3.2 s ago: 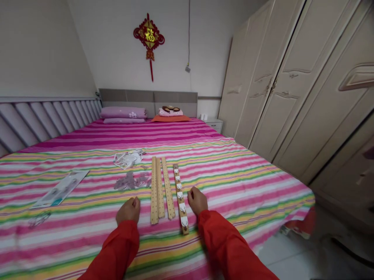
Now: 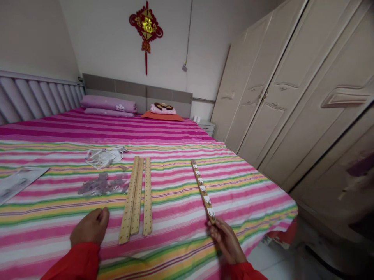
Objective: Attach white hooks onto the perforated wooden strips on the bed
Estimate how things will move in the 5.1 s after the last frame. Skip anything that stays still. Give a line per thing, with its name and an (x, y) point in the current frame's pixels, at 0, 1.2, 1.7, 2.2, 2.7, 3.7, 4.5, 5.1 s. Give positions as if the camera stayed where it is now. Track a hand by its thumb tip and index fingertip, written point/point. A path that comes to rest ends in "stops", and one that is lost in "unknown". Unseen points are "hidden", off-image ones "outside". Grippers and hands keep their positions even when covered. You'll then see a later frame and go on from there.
perforated wooden strip: (148, 194) (154, 200) stops
clear adhesive hook: hidden hidden (122, 189) (118, 194) (150, 218) (159, 235) (158, 234) (157, 237)
left hand: (108, 208)/(102, 223) (105, 212)/(99, 226) (124, 191)/(125, 188) (116, 196)/(115, 197) (147, 224)/(147, 222) (151, 233)/(157, 239) (153, 232)/(157, 239) (156, 233)/(154, 243)
right hand: (215, 221)/(212, 219) (156, 234)/(152, 248) unknown

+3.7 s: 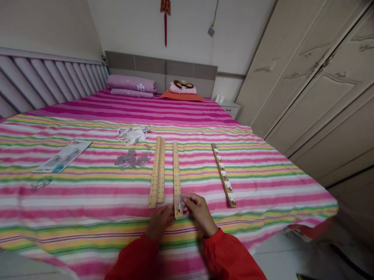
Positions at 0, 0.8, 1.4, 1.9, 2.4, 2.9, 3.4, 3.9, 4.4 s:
clear adhesive hook: hidden hidden hidden hidden hidden hidden (148, 170) (169, 192) (176, 195)
left hand: (173, 204)/(178, 209) (175, 203)/(178, 209) (177, 205)/(176, 212) (177, 204)/(176, 210) (167, 197)/(163, 205) (141, 165)/(142, 162) (142, 170)/(145, 172) (158, 191)/(162, 191) (168, 203)/(170, 202)
right hand: (183, 197)/(181, 199) (180, 197)/(180, 198) (174, 194)/(182, 201) (181, 200)/(178, 200) (186, 194)/(186, 194) (182, 189)/(181, 194) (182, 189)/(182, 195) (177, 193)/(175, 195) (177, 194)/(175, 195)

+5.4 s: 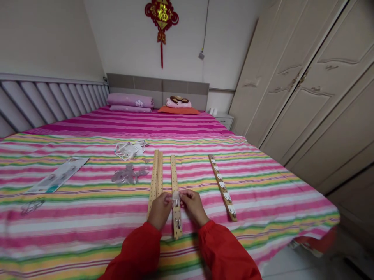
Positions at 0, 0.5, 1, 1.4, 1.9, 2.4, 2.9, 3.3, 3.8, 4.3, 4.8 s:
clear adhesive hook: hidden hidden hidden hidden hidden hidden (132, 175) (137, 184) (153, 196) (167, 204) (171, 201)
left hand: (174, 200)/(174, 198) (171, 202)/(174, 200) (172, 202)/(174, 196) (173, 204)/(178, 200) (173, 204)/(177, 204) (162, 194)/(163, 190) (133, 181)/(137, 177) (130, 189)/(133, 187) (153, 205)/(151, 200) (166, 206)/(164, 199) (169, 196)/(167, 192)
right hand: (178, 193)/(178, 195) (178, 194)/(178, 196) (178, 194)/(179, 195) (178, 197)/(176, 194) (176, 202)/(172, 197) (180, 199)/(178, 192) (180, 198)/(179, 196) (180, 198)/(179, 196) (179, 196)/(178, 195) (174, 198)/(172, 193) (175, 199)/(174, 199)

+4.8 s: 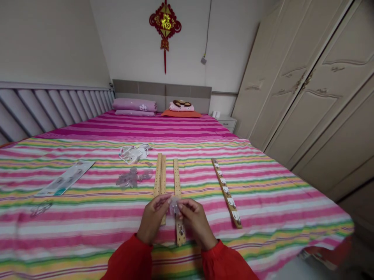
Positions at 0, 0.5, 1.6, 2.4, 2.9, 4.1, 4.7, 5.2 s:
clear adhesive hook: (174, 206) (179, 190) stops
clear adhesive hook: hidden hidden hidden hidden hidden (147, 179) (169, 188) (176, 194)
left hand: (172, 200)/(170, 197) (180, 188)/(177, 187) (174, 190)/(177, 188) (176, 194)/(180, 191) (170, 187)/(172, 185) (148, 184)/(147, 180) (167, 193)/(170, 188) (171, 197)/(178, 184)
right hand: (178, 204)/(177, 204) (181, 188)/(182, 189) (180, 190)/(181, 190) (181, 194)/(174, 186) (183, 189)/(181, 184) (184, 189)/(183, 187) (185, 190)/(184, 188) (179, 196)/(178, 194)

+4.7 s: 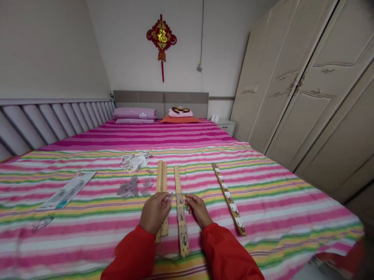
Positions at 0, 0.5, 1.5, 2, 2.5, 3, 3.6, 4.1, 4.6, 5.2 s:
clear adhesive hook: (170, 197) (178, 203) (180, 188) (179, 188) (179, 187) (179, 188) (178, 188) (180, 206) stops
clear adhesive hook: hidden hidden hidden hidden hidden hidden hidden (144, 189) (154, 190) (177, 200)
left hand: (168, 201)/(171, 196) (172, 205)/(179, 191) (179, 186)/(176, 182) (176, 187)/(177, 184) (177, 187)/(178, 185) (178, 188)/(181, 190) (178, 188)/(180, 190) (140, 200)/(148, 190) (152, 188)/(152, 188) (176, 198)/(175, 197)
right hand: (186, 198)/(185, 195) (180, 204)/(179, 203) (182, 188)/(184, 189) (181, 187)/(183, 189) (181, 188)/(182, 189) (182, 189)/(177, 184) (182, 188)/(178, 183) (184, 188)/(182, 185) (185, 186)/(182, 188) (185, 196)/(184, 207)

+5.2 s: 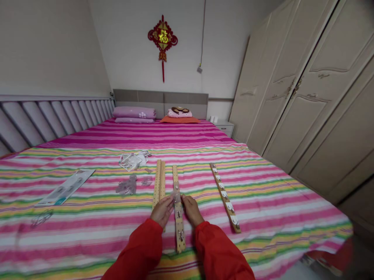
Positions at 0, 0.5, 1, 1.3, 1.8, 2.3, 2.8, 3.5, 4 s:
perforated wooden strip: (178, 208) (180, 223) stops
clear adhesive hook: (175, 198) (178, 218) (170, 212) (174, 208) (176, 203) (175, 185) (176, 189) stops
left hand: (174, 196)/(173, 195) (177, 216)/(177, 216) (168, 213)/(168, 207) (173, 214)/(171, 209) (173, 200)/(174, 196) (175, 186)/(173, 185) (173, 189)/(175, 187) (175, 191)/(176, 185) (176, 192)/(179, 191)
right hand: (183, 194)/(181, 205) (185, 212)/(184, 225) (185, 214)/(180, 220) (176, 216)/(177, 211) (182, 199)/(181, 201) (178, 183)/(179, 183) (177, 187)/(179, 187) (178, 188)/(178, 187) (179, 191)/(174, 186)

